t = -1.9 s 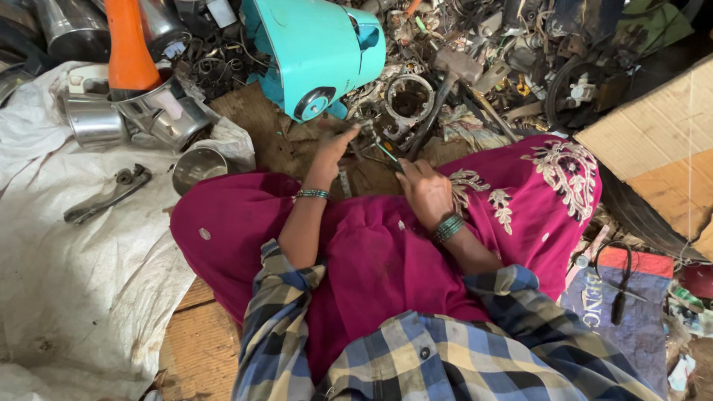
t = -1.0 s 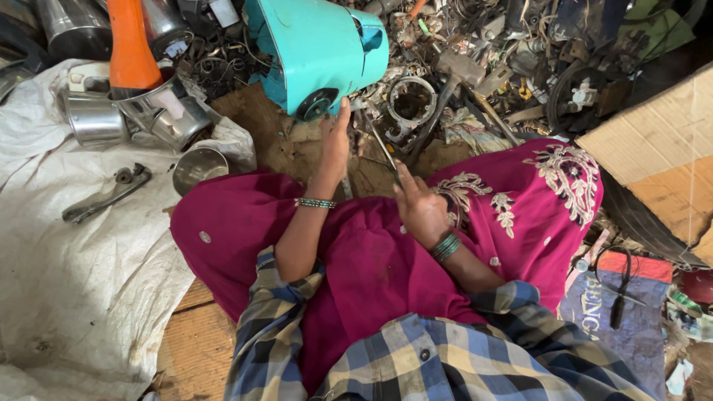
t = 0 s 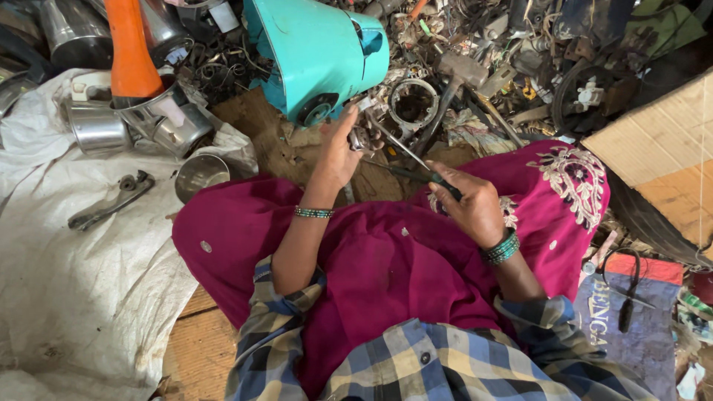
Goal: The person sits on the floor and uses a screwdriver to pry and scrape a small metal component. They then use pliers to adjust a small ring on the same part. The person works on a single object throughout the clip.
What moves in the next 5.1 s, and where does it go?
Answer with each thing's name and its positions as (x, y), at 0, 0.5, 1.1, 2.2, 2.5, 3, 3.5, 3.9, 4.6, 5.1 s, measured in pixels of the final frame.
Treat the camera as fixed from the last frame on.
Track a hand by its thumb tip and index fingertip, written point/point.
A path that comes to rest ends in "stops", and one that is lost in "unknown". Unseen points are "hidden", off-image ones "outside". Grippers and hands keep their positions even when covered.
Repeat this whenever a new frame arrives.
screwdriver with dark green handle: (421, 164) (426, 159) (436, 113) (421, 154) (399, 178) (397, 177) (398, 177) stops
small metal motor frame: (365, 125) (365, 126) (391, 129) (351, 129) (350, 133) (351, 136) (353, 136) stops
left hand: (352, 110)/(366, 107) (344, 105)/(363, 101) (408, 146)/(390, 109) (306, 103)/(360, 100) (317, 101)/(357, 103) (316, 98)/(360, 115) (317, 98)/(359, 109) (322, 100)/(350, 91) (321, 106)/(362, 110) (318, 105)/(365, 111)
right hand: (432, 188)/(434, 164) (436, 181)/(442, 162) (430, 138)/(430, 135) (442, 177)/(440, 156) (418, 199)/(417, 178) (415, 199)/(413, 178) (417, 200)/(415, 178) (414, 203)/(415, 183) (417, 205)/(416, 181) (422, 203)/(420, 184)

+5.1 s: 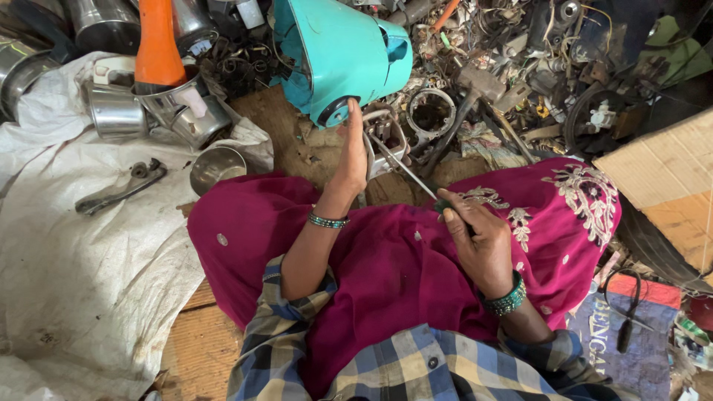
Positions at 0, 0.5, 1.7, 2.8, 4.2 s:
left hand: (349, 106)/(392, 116) (349, 106)/(391, 116) (350, 120)/(388, 104) (370, 122)/(391, 109) (358, 115)/(395, 118)
right hand: (445, 210)/(444, 192) (445, 210)/(444, 190) (443, 220)/(422, 209) (431, 221)/(437, 199) (454, 217)/(432, 200)

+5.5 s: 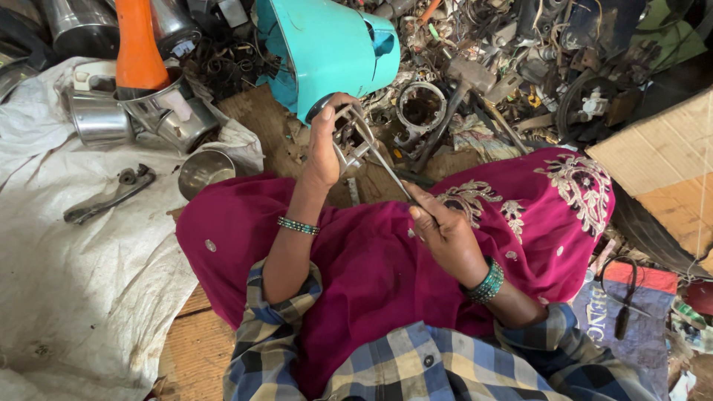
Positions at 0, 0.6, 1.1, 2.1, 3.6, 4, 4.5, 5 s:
screwdriver with dark green handle: (405, 192) (414, 179) (421, 183) (409, 199) (407, 191) (418, 180) (420, 182) (413, 188)
left hand: (327, 108)/(361, 112) (337, 106)/(365, 113) (319, 98)/(364, 94) (329, 113)/(373, 105) (335, 107)/(368, 116) (331, 105)/(368, 108) (326, 100)/(367, 101) (318, 98)/(362, 106)
right hand: (411, 213)/(406, 183) (429, 205)/(424, 178) (436, 210)/(426, 180) (429, 212)/(407, 213) (406, 210)/(416, 204) (416, 204)/(430, 183) (431, 212)/(430, 182) (427, 216)/(421, 190)

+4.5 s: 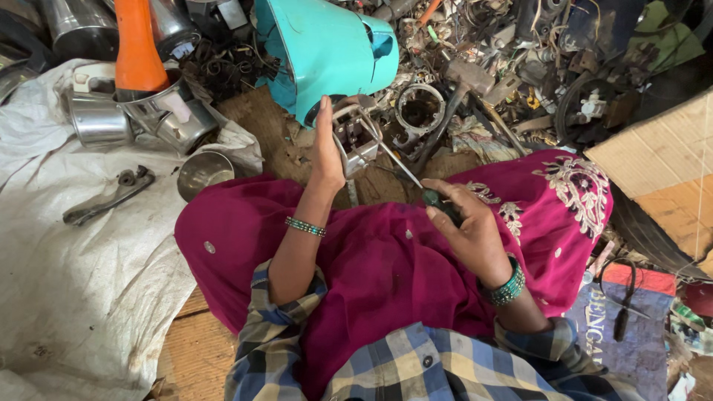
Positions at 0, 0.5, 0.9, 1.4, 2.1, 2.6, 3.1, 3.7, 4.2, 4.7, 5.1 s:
screwdriver with dark green handle: (418, 183) (412, 188) (412, 186) (421, 183) (415, 188) (416, 188) (415, 189) (414, 191) (405, 200) (402, 197) (416, 189)
left hand: (323, 101)/(365, 102) (316, 99)/(359, 106) (319, 101)/(361, 106) (328, 100)/(372, 104) (322, 101)/(370, 109) (321, 102)/(369, 110) (321, 103)/(370, 112) (338, 107)/(370, 109) (351, 114)/(381, 122) (342, 113)/(370, 120) (356, 116)/(369, 115)
right hand: (430, 212)/(428, 182) (426, 216)/(420, 190) (426, 215)/(420, 188) (432, 209)/(434, 185) (429, 215)/(428, 191) (429, 215)/(427, 192) (428, 217)/(426, 192) (430, 214)/(425, 194) (419, 218)/(408, 229) (408, 212)/(407, 224) (420, 207)/(434, 190)

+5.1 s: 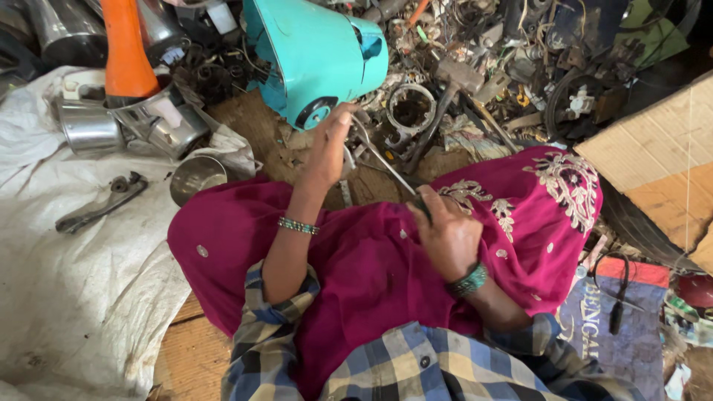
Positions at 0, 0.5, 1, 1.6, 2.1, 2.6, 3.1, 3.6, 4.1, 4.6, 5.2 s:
screwdriver with dark green handle: (409, 188) (412, 202) (405, 202) (398, 208) (396, 210) (395, 210) (391, 206) (398, 194) (420, 181) (417, 184) (417, 191)
left hand: (346, 116)/(360, 114) (311, 110)/(364, 112) (324, 113)/(378, 118) (327, 119)/(371, 114) (329, 121)/(371, 116) (338, 113)/(371, 119) (332, 110)/(366, 116) (329, 105)/(364, 109) (322, 102)/(363, 98) (315, 102)/(365, 92) (317, 102)/(369, 107)
right hand: (413, 206)/(426, 188) (428, 219)/(413, 215) (421, 217)/(406, 218) (420, 219)/(398, 234) (415, 224)/(396, 236) (412, 224)/(396, 232) (406, 221)/(393, 229) (403, 218)/(409, 197) (427, 209)/(426, 182) (429, 216)/(428, 185) (431, 216)/(426, 192)

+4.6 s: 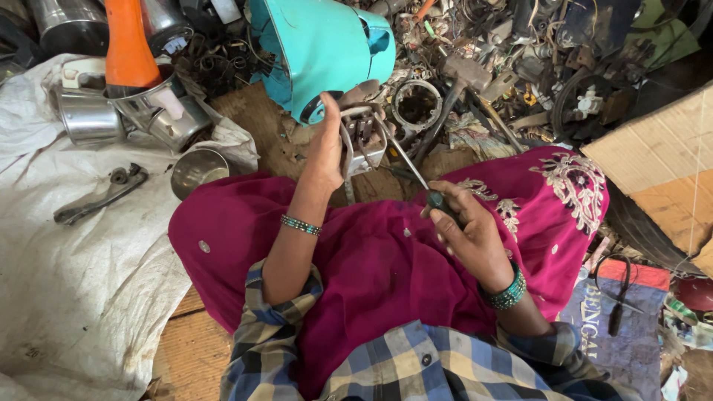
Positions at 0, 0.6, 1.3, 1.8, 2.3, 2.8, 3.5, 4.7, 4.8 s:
screwdriver with dark green handle: (423, 183) (422, 190) (416, 193) stops
left hand: (322, 97)/(373, 88) (325, 97)/(377, 104) (332, 106)/(367, 101) (328, 100)/(371, 104) (323, 104)/(370, 105) (319, 100)/(364, 104) stops
right hand: (435, 215)/(434, 184) (436, 216)/(432, 191) (433, 216)/(421, 194) (419, 222)/(417, 190) stops

